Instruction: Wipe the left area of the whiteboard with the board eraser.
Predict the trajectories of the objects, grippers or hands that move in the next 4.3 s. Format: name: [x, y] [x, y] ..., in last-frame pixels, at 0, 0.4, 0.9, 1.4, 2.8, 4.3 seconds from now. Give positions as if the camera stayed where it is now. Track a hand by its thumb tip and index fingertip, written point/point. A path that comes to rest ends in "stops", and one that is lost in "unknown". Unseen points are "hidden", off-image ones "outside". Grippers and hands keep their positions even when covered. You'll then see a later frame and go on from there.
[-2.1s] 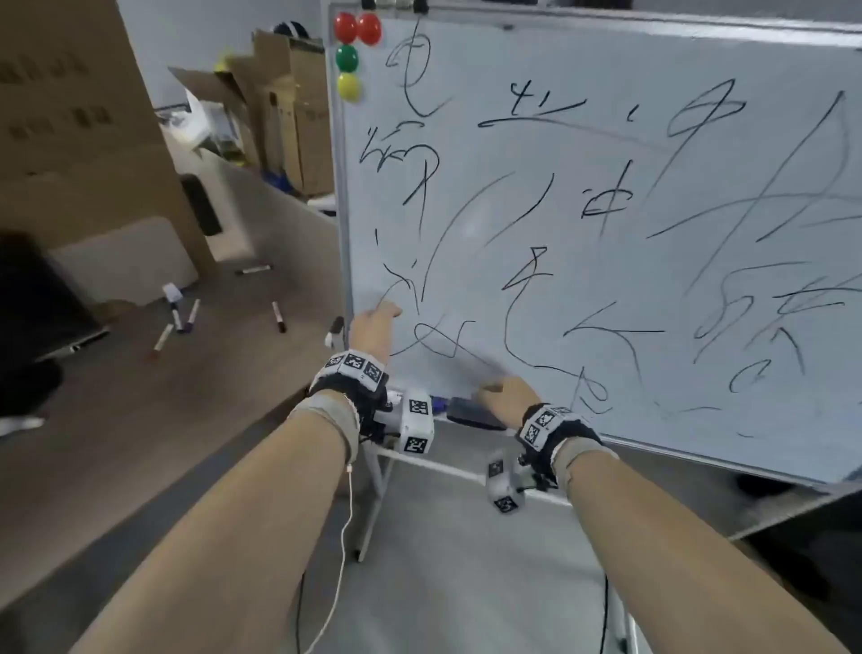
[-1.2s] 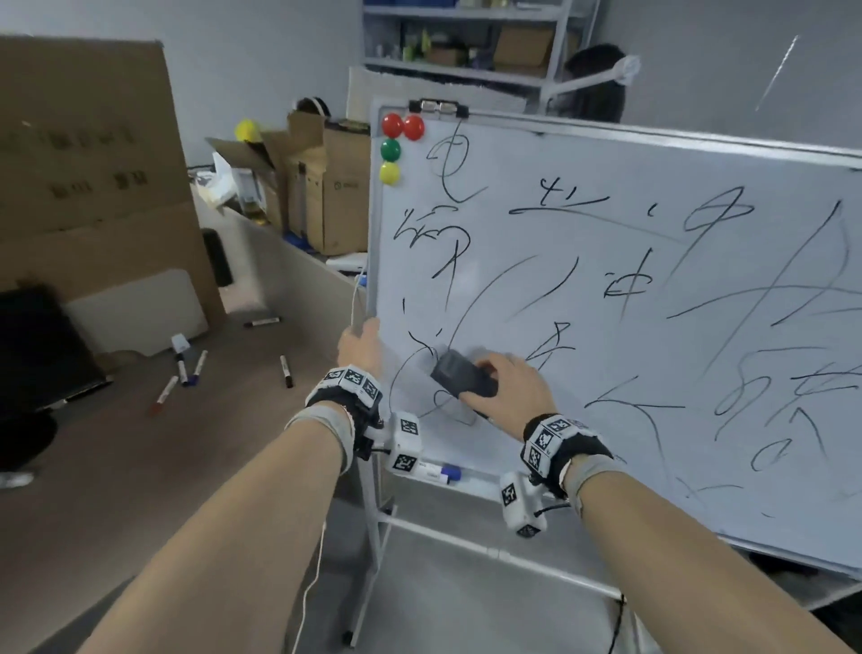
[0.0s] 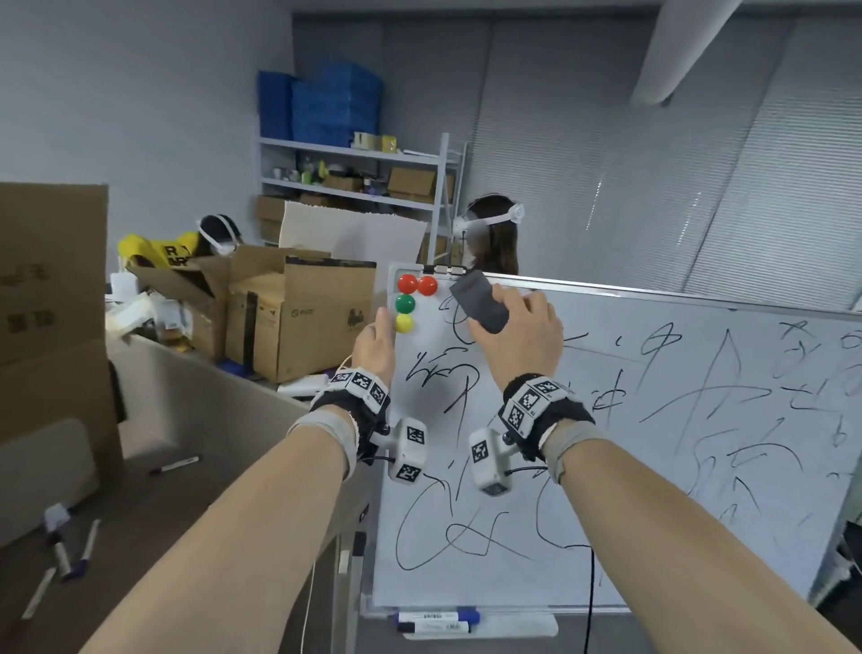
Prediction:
dark grey board eraser: [480, 302] [454, 315] [452, 337] [489, 322] [443, 353] [435, 411]
left hand: [381, 310]/[398, 334] [382, 312]/[393, 327] [383, 313]/[395, 327] [384, 317]/[396, 329] [378, 326]/[397, 366] [361, 413]/[396, 452]
right hand: [474, 322]/[496, 298] [448, 337]/[470, 310] [453, 356]/[467, 323] [481, 346]/[503, 321] [447, 374]/[459, 341] [442, 433]/[446, 400]

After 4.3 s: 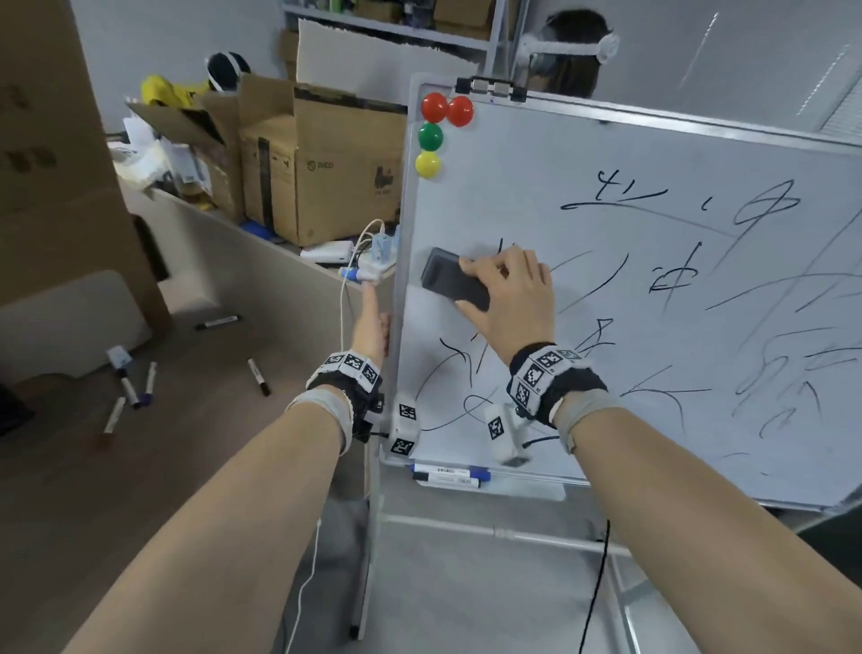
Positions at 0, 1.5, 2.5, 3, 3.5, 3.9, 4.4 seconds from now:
dark grey board eraser: [457, 279] [484, 296] [538, 323] [520, 408] [521, 427] [580, 359] [576, 376]
left hand: [373, 276]/[415, 323] [397, 266]/[406, 291] [408, 350]/[397, 354] [416, 354]/[391, 354] [408, 359]/[387, 360] [478, 379]/[433, 384] [488, 388]/[443, 395]
right hand: [463, 305]/[472, 268] [489, 317]/[500, 283] [543, 344]/[558, 310] [527, 432]/[531, 400] [533, 448]/[532, 418] [590, 380]/[595, 350] [591, 388]/[588, 365]

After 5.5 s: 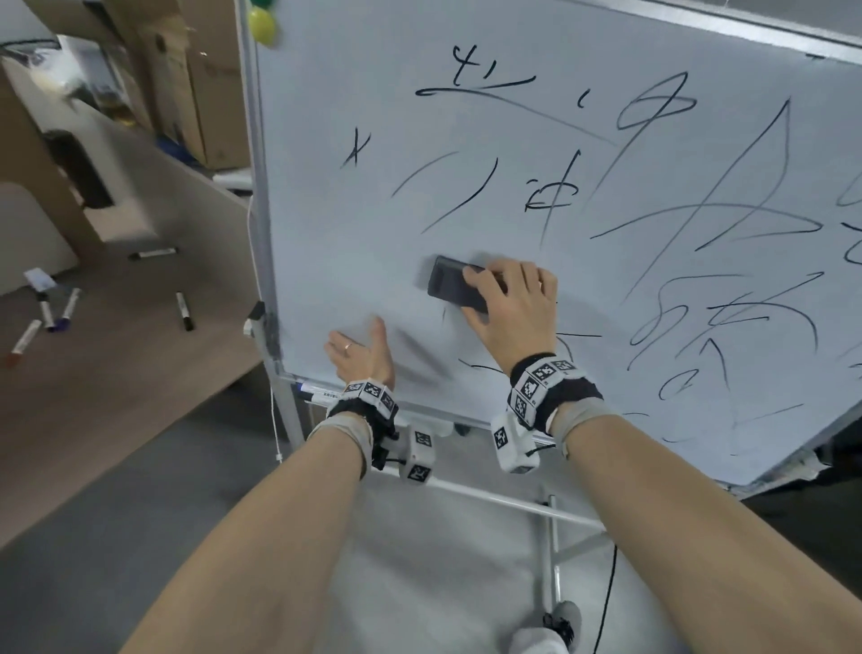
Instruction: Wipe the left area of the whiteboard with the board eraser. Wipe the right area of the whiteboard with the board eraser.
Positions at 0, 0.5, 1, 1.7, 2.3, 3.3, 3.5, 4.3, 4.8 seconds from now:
dark grey board eraser: [461, 285] [460, 282] [494, 327] [561, 289] [530, 409] [609, 306] [568, 368] [604, 391] [642, 398]
left hand: [374, 320]/[331, 339] [385, 311]/[335, 324] [415, 314]/[357, 331] [452, 313]/[397, 329] [462, 342]/[405, 351] [501, 318]/[440, 334] [499, 325]/[438, 335] [504, 342]/[445, 342] [495, 411]/[490, 422]
right hand: [472, 307]/[476, 277] [473, 308]/[476, 278] [506, 350]/[515, 324] [564, 314]/[585, 288] [540, 440]/[548, 412] [614, 331]/[635, 305] [578, 392]/[587, 365] [603, 419]/[628, 395] [645, 424]/[668, 399]

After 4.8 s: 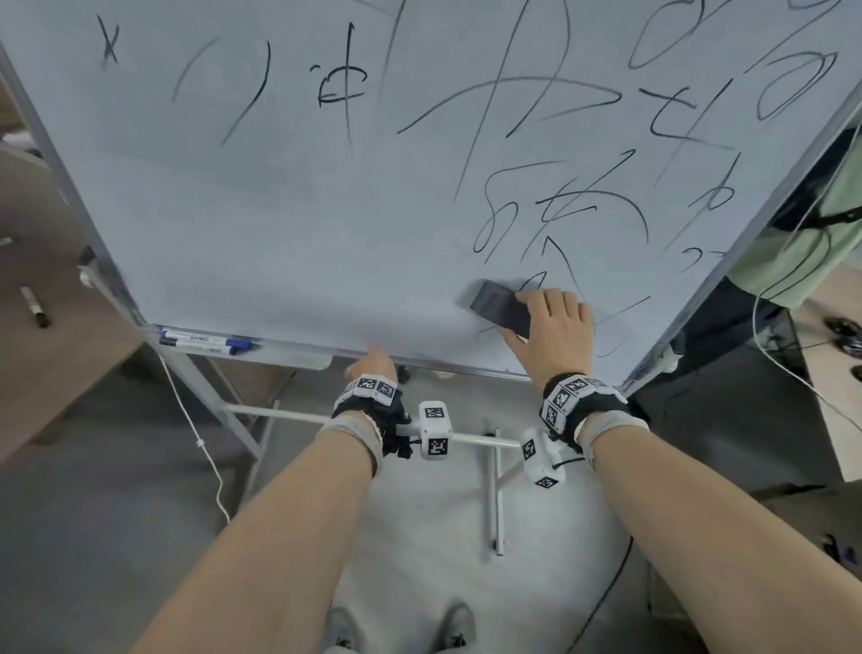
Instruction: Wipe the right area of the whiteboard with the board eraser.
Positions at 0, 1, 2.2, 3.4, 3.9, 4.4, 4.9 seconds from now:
dark grey board eraser: [502, 307] [506, 373] [518, 369] [607, 254] [525, 286] [472, 269] [557, 147]
left hand: [369, 348]/[373, 361] [411, 338]/[440, 352] [426, 313]/[427, 352] [457, 268]/[438, 315] [415, 257]/[392, 311] [379, 238]/[369, 290] [418, 228]/[381, 276]
right hand: [508, 332]/[524, 304] [517, 394]/[519, 364] [529, 389]/[532, 362] [600, 277]/[629, 253] [533, 311]/[539, 275] [481, 298]/[486, 261] [556, 171]/[583, 136]

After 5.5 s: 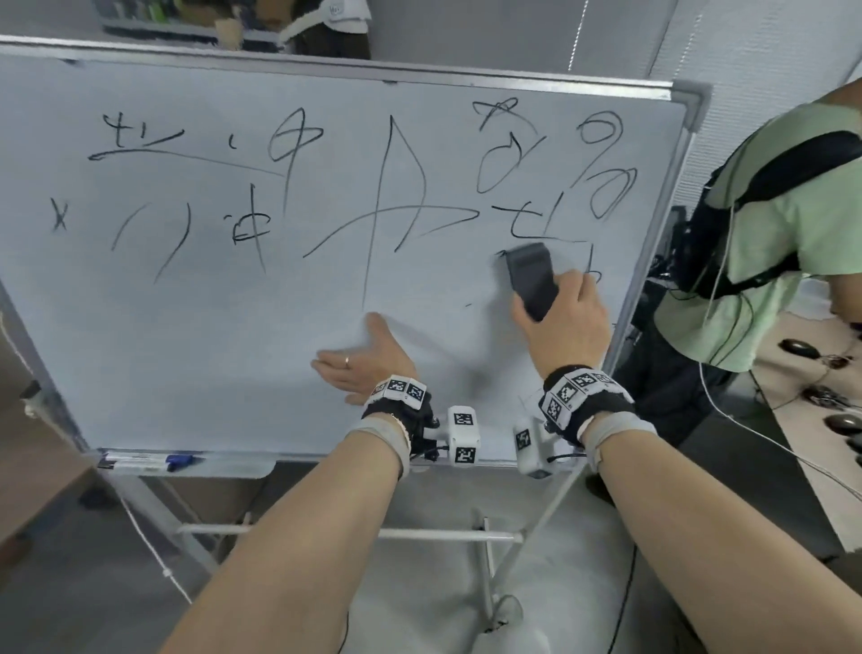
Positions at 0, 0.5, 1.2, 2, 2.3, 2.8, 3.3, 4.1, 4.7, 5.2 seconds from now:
dark grey board eraser: [533, 281] [469, 274] [575, 258] [563, 301] [537, 334] [554, 364] [598, 334] [519, 412] [570, 406] [552, 397]
left hand: [371, 316]/[320, 360] [362, 320]/[320, 355] [380, 329]/[330, 362] [422, 329]/[372, 356] [425, 332]/[373, 359] [420, 337]/[370, 359] [419, 335]/[370, 357] [400, 385]/[354, 418] [397, 383]/[357, 416] [398, 383]/[362, 415]
right hand: [519, 297]/[555, 291] [468, 297]/[489, 266] [564, 280]/[599, 260] [562, 324]/[587, 297] [541, 361]/[558, 330] [554, 389]/[575, 360] [580, 341]/[618, 342] [512, 433]/[541, 417] [550, 418]/[585, 418] [532, 407]/[565, 406]

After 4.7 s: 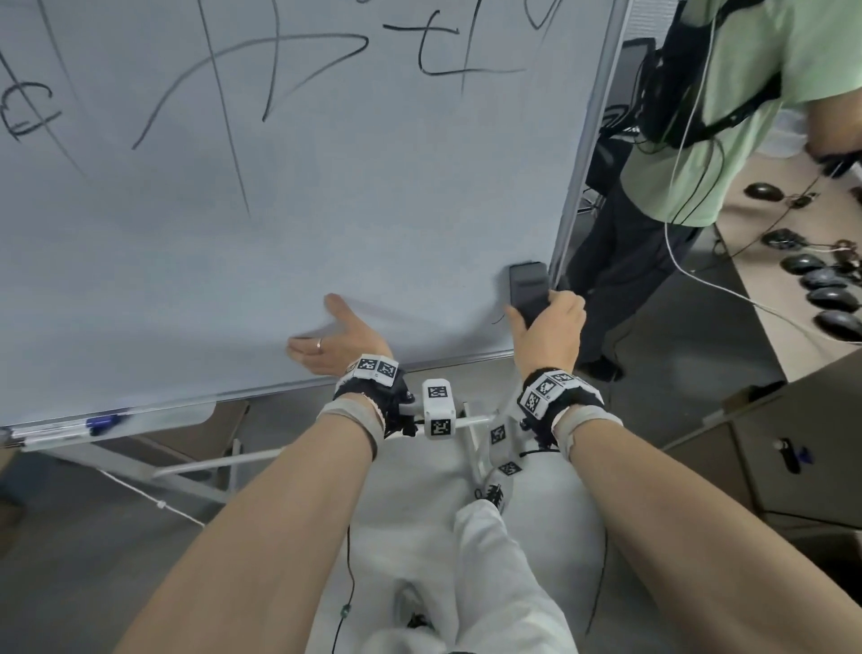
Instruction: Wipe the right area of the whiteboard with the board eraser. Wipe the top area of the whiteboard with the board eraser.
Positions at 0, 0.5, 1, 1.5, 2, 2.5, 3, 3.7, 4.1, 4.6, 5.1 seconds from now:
dark grey board eraser: [529, 293] [508, 286] [423, 314] [520, 168] [531, 68] [223, 230] [188, 120] outside outside outside outside
left hand: [331, 298]/[296, 341] [331, 298]/[301, 340] [293, 309]/[267, 344] [297, 193]/[243, 252] [213, 205]/[203, 251] [97, 268]/[86, 267] [92, 250]/[103, 288] outside outside outside outside
right hand: [509, 309]/[547, 303] [487, 301]/[524, 294] [416, 337]/[447, 314] [504, 188]/[552, 163] [503, 93]/[561, 77] [247, 261]/[231, 207] [201, 154]/[201, 80] [7, 232]/outside outside outside outside

